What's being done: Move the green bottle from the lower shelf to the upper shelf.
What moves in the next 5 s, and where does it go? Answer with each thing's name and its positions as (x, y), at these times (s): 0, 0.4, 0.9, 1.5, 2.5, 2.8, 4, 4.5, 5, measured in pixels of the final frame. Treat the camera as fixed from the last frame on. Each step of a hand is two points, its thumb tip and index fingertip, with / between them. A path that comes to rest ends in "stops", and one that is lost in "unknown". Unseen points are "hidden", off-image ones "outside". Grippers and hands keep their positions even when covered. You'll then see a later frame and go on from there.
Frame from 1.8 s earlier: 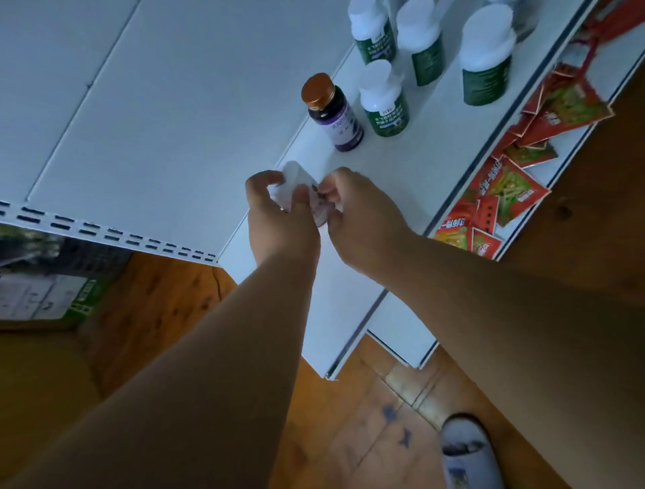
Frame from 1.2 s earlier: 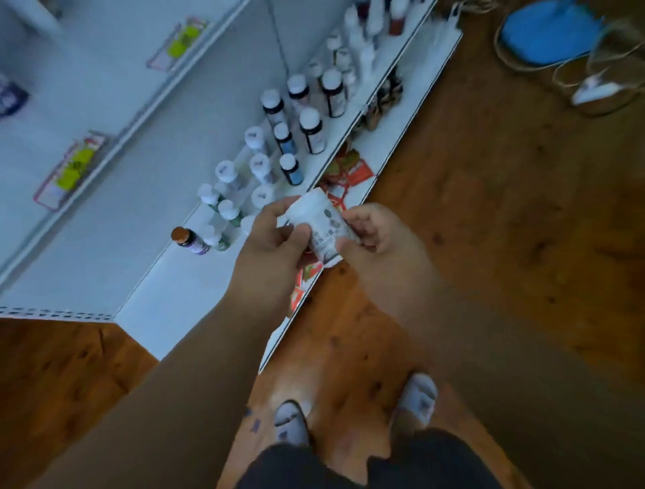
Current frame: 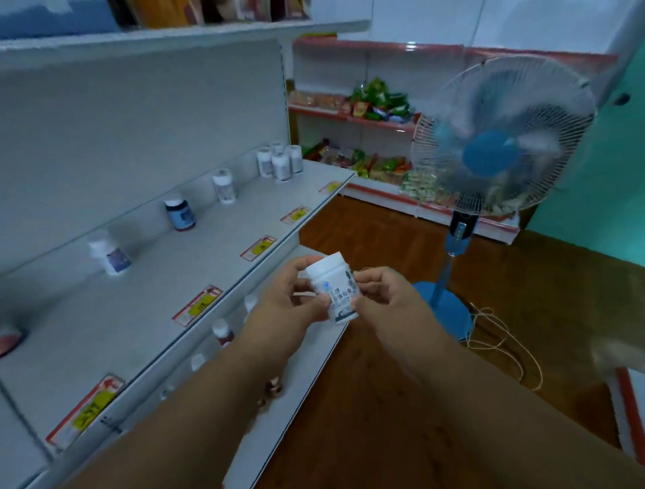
white bottle with dark-trimmed label: (335, 287) (322, 183) (306, 165) (310, 150) hidden hidden hidden hidden hidden
left hand: (327, 301)/(328, 263) (318, 192)/(319, 167) (308, 172)/(302, 158) (308, 182)/(292, 159) outside unknown
right hand: (351, 296)/(352, 278) (329, 193)/(330, 184) (308, 170)/(312, 171) (310, 168)/(313, 163) outside unknown

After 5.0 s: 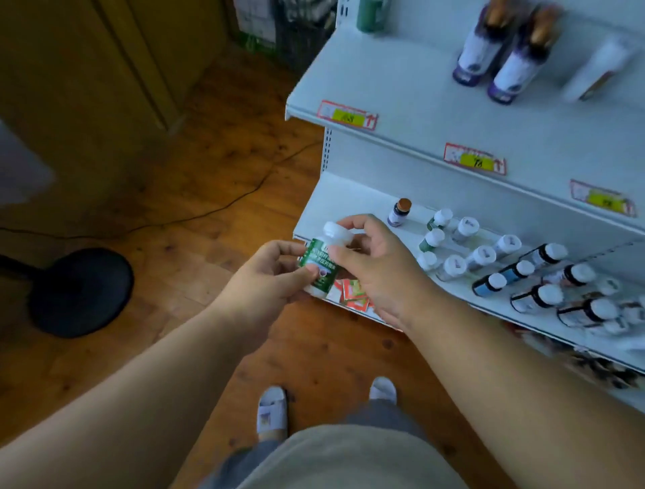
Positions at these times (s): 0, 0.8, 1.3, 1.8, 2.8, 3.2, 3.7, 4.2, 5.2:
green-label bottle with white cap: (324, 261) (394, 31) (402, 20) stops
purple bottle with copper cap: (399, 213) (399, 213) (399, 213) (399, 213) (401, 215) (398, 238) (518, 260) (490, 85) (478, 73)
left hand: (313, 271)/(308, 258) (376, 40)/(387, 16) (365, 25)/(386, 8) (410, 166)/(435, 146) (400, 221)/(411, 203) (400, 231)/(412, 223) (510, 260)/(554, 216) (489, 88)/(498, 50) (442, 215)/(457, 190)
right hand: (328, 249)/(333, 229) (388, 38)/outside (401, 34)/outside (443, 177)/(466, 149) (395, 226)/(402, 219) (397, 247)/(406, 243) (523, 274)/(553, 259) (490, 90)/(516, 80) (470, 229)/(487, 209)

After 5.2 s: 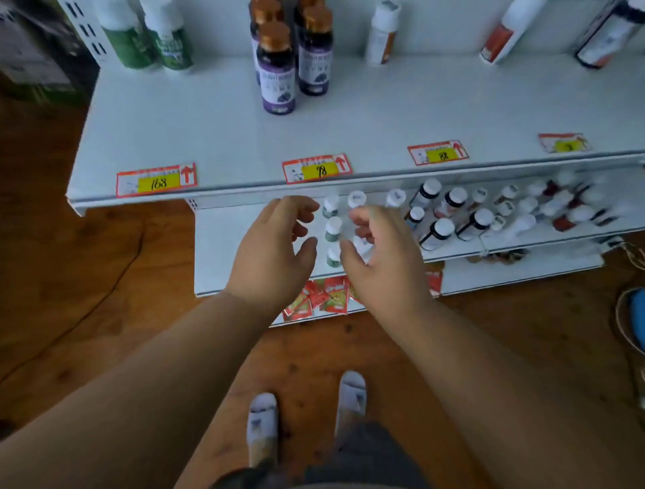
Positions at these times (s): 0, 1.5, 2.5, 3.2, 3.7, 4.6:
green-label bottle with white cap: (334, 256) (298, 340) (122, 80) (125, 59) stops
left hand: (312, 239)/(313, 208) (279, 361)/(285, 337) (107, 96)/(86, 63) (140, 116)/(139, 83) (328, 258)/(332, 237) (324, 236)/(323, 229)
right hand: (344, 241)/(350, 215) (309, 370)/(315, 297) (116, 92)/(114, 41) (149, 111)/(172, 70) (353, 252)/(364, 227) (325, 246)/(329, 237)

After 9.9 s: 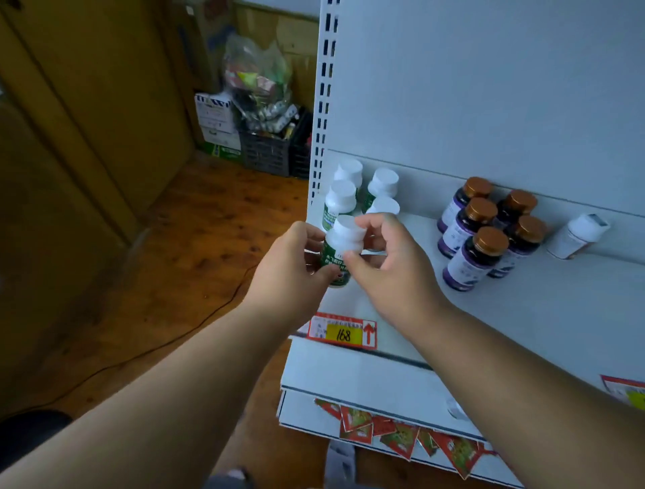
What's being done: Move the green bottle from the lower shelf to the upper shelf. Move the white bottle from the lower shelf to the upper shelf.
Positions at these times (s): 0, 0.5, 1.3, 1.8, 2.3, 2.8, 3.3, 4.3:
green-label bottle with white cap: (341, 250) (325, 236) hidden hidden hidden hidden hidden hidden
white bottle with gold-trimmed label: (464, 405) (464, 405) (464, 405) (464, 405) outside outside hidden outside
left hand: (338, 266)/(327, 239) (324, 277)/(320, 254) outside (457, 411)/(456, 389) outside outside unknown
right hand: (344, 252)/(353, 223) (336, 281)/(364, 248) outside (474, 424)/(485, 413) outside unknown

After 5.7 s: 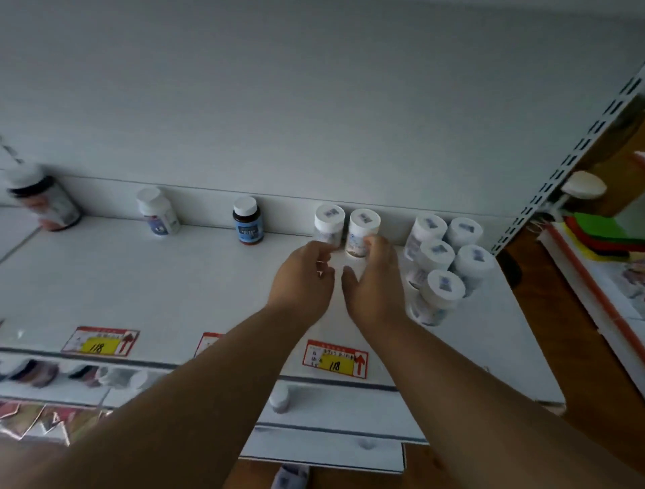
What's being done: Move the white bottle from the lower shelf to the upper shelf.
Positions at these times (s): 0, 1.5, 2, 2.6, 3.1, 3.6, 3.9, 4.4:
white bottle with gold-trimmed label: outside outside outside outside outside outside outside (288, 293)
left hand: (327, 265)/(330, 247) outside outside outside outside outside outside (264, 296)/(271, 274)
right hand: (347, 269)/(364, 239) outside outside outside outside outside outside (280, 303)/(293, 277)

